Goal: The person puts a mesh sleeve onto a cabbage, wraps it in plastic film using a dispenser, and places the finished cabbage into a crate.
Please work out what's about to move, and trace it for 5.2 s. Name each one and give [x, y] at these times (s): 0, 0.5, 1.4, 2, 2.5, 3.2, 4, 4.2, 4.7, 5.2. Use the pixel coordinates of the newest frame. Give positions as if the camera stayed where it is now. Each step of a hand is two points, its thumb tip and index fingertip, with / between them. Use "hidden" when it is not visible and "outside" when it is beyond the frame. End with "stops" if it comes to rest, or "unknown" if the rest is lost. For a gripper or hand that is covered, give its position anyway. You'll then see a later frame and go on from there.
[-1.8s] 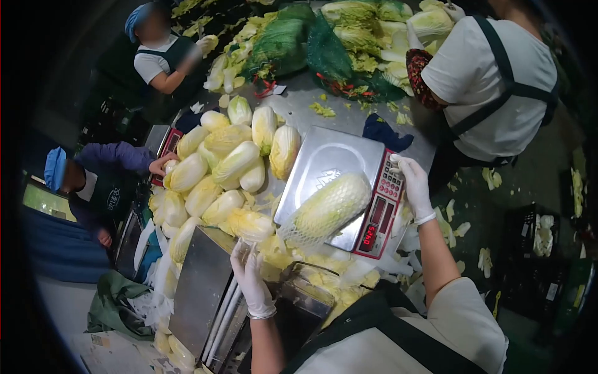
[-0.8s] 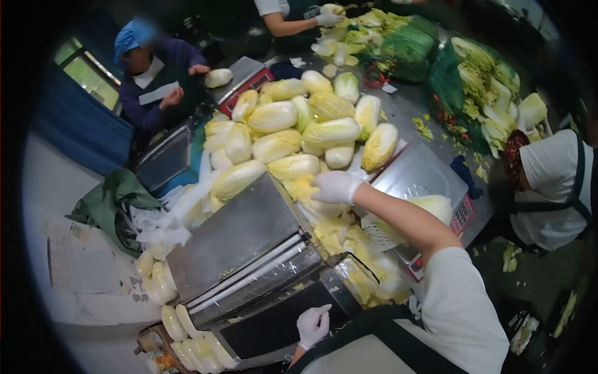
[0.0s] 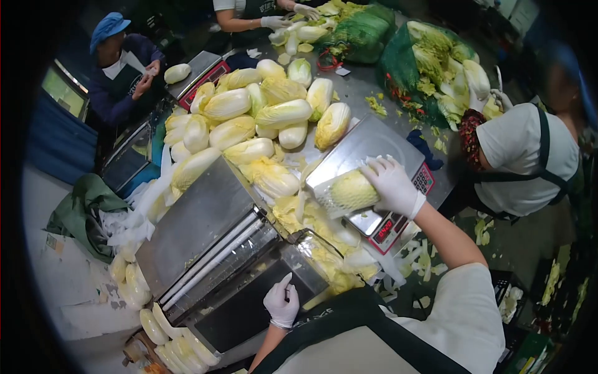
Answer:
long napa cabbage in mesh sleeve: [353, 191] [446, 188] [481, 223] [367, 170] [378, 181] [340, 171] [179, 246] [179, 246] [174, 245] [257, 319]
sheet of clear plastic film: hidden hidden hidden hidden hidden hidden [193, 276] [208, 270] [178, 250] [255, 319]
left hand: [290, 287]/[290, 275] [302, 272]/[295, 252] [232, 128]/[222, 110] [262, 269]/[255, 242] [234, 314]/[225, 294] [218, 339]/[208, 325] [167, 304]/[175, 293] [188, 298]/[189, 294] [176, 271]/[153, 248] [238, 348]/[237, 335]
right hand: [376, 203]/[364, 166] [462, 201]/[443, 184] [490, 236]/[478, 220] [377, 191]/[380, 155] [430, 179]/[439, 151] [349, 199]/[349, 154] [239, 228]/[221, 229] [253, 237]/[245, 236] [201, 251]/[182, 210] [301, 312]/[294, 305]

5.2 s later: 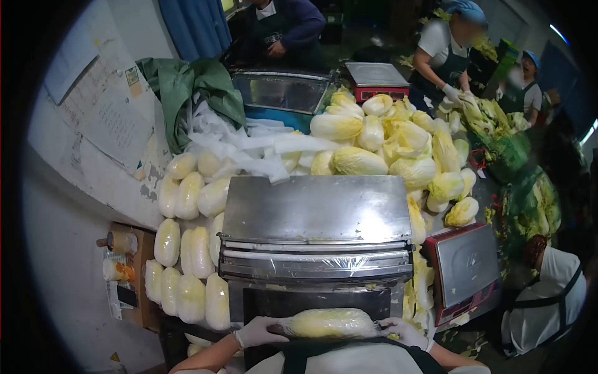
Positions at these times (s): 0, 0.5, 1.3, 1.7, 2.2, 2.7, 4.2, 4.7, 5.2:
long napa cabbage in mesh sleeve: [331, 324] [338, 337] [341, 373] outside outside [239, 359] hidden hidden hidden
plump yellow napa cabbage: [360, 162] [360, 162] [360, 162] [360, 162] [360, 162] [360, 162] [360, 162] [429, 210] [492, 262]
sheet of clear plastic film: [331, 324] [338, 338] outside outside outside [238, 359] hidden hidden hidden
left hand: [285, 339]/[287, 326] [293, 340]/[297, 346] [339, 373]/[362, 367] outside/[332, 367] outside [232, 353]/[229, 351] [175, 157]/[173, 156] unknown
right hand: [382, 339]/[378, 330] [384, 332]/[377, 339] [372, 357]/[364, 339] outside/[301, 370] outside/[242, 373] [300, 362]/[297, 351] [430, 231]/[435, 210] unknown

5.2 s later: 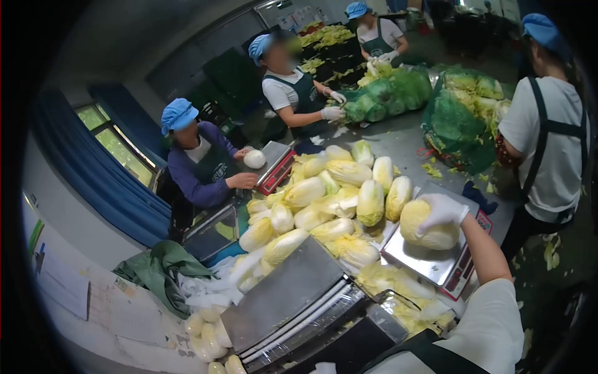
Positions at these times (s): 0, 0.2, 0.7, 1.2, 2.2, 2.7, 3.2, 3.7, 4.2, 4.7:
plump yellow napa cabbage: [429, 225] [430, 239] [433, 238] [433, 238] [427, 251] [348, 332] [293, 353] [273, 300] [275, 302] [273, 297]
white foam mesh sleeve: [324, 368] [354, 356] [367, 351] [382, 357] [419, 254] [361, 355] [295, 351] [273, 301] [275, 303] [274, 298]
sheet of clear plastic film: hidden hidden hidden hidden hidden hidden hidden hidden [296, 330] [273, 306]
left hand: outside/[327, 370] [350, 352]/[348, 344] [364, 349]/[356, 331] [374, 337]/[376, 330] [376, 245]/[398, 242] [325, 323]/[349, 303] [260, 355]/[271, 341] [238, 315]/[250, 312] [263, 352]/[272, 345] [269, 318]/[239, 292]
right hand: [422, 232]/[419, 207] [420, 250]/[419, 220] [371, 342]/[367, 329] [408, 306]/[400, 302] [460, 218]/[445, 226] [373, 343]/[351, 354] [319, 340]/[315, 316] [280, 290]/[285, 280] [340, 297]/[324, 302] [299, 306]/[274, 270]

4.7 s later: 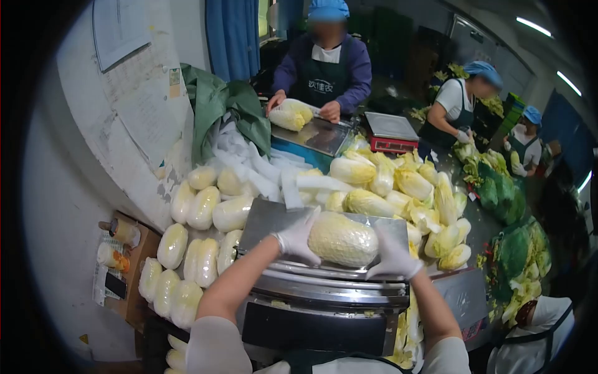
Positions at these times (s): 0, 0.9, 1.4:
plump yellow napa cabbage: [342, 239] [329, 346] [330, 366]
white foam mesh sleeve: [342, 240] [329, 347] [330, 366]
sheet of clear plastic film: [340, 248] [328, 346] [330, 366]
left hand: [318, 252]/[316, 205] [277, 354]/[278, 347] [310, 359]/[309, 367]
right hand: [367, 269]/[380, 223] [384, 355]/[381, 355] [350, 367]/[350, 372]

